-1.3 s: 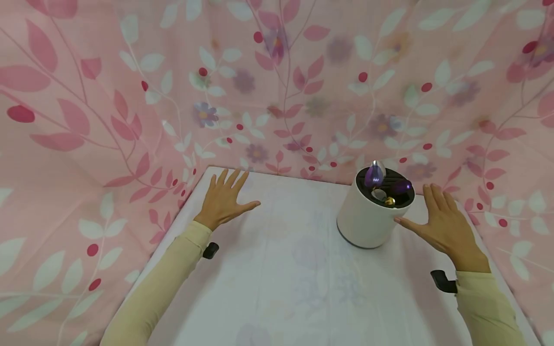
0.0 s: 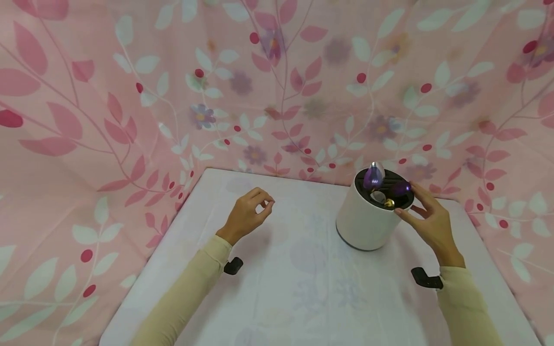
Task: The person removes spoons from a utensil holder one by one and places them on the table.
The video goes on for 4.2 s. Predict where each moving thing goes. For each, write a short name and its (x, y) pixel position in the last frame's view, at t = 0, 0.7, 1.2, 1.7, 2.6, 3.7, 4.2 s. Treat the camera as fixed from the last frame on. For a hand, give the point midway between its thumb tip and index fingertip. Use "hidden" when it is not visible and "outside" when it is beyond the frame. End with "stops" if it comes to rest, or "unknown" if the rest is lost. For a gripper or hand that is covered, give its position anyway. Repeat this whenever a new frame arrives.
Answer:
purple spoon with ornate handle: (372, 179) (372, 179) (372, 179) (374, 179) (378, 183) (382, 152) (363, 135)
left hand: (271, 204) (328, 180) (369, 180) (366, 179) (371, 183) (379, 136) (354, 112)

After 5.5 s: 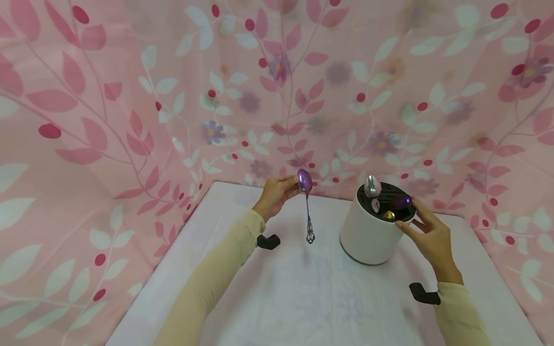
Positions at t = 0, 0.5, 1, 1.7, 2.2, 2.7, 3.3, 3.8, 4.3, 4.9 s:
purple spoon with ornate handle: (307, 205) (306, 218) (308, 232) (309, 245) (311, 251) (312, 252) (311, 255) (310, 256) (308, 261) (308, 261)
left hand: (298, 178) (297, 190) (301, 204) (304, 217) (306, 223) (306, 225) (306, 228) (304, 231) (294, 232) (316, 204)

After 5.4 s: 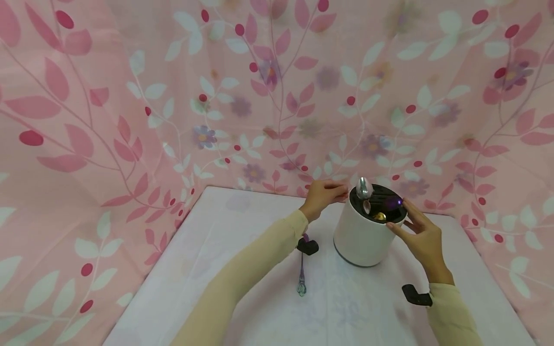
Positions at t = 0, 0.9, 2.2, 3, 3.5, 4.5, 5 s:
silver spoon with black handle: (364, 188) (365, 190) (360, 170) (318, 183) (295, 205) (278, 241) (276, 248)
left hand: (346, 187) (360, 190) (351, 154) (308, 155) (286, 177) (274, 211) (274, 218)

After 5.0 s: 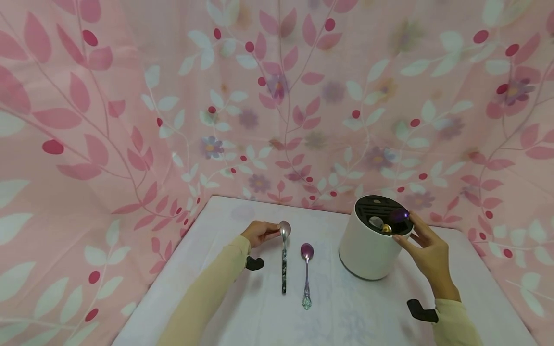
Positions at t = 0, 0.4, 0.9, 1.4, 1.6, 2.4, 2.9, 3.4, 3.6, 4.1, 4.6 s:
silver spoon with black handle: (284, 257) (286, 261) (286, 257) (288, 257) (287, 255) (281, 299) stops
left hand: (279, 227) (279, 231) (279, 235) (280, 237) (279, 238) (272, 239) (288, 220) (336, 205) (351, 198) (380, 200) (394, 219)

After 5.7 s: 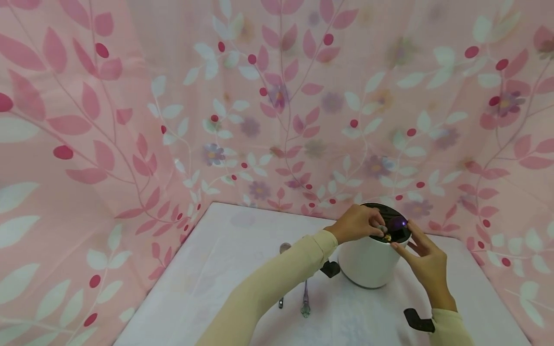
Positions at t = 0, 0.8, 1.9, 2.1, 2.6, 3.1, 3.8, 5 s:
small all-silver spoon: (382, 229) (390, 230) (389, 204) (378, 200) (345, 198) (306, 210) (278, 223) (259, 253)
left hand: (383, 232) (387, 225) (385, 181) (377, 173) (341, 172) (304, 178) (274, 192) (258, 224)

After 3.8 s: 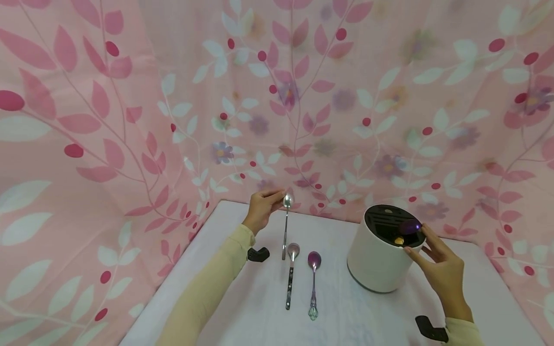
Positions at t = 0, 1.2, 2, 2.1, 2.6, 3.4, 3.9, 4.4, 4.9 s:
small all-silver spoon: (287, 224) (267, 254) (267, 261) (267, 261) (267, 265) (267, 267) stops
left hand: (282, 192) (266, 224) (265, 232) (266, 232) (267, 236) (266, 238) (265, 240) (263, 242) (275, 226)

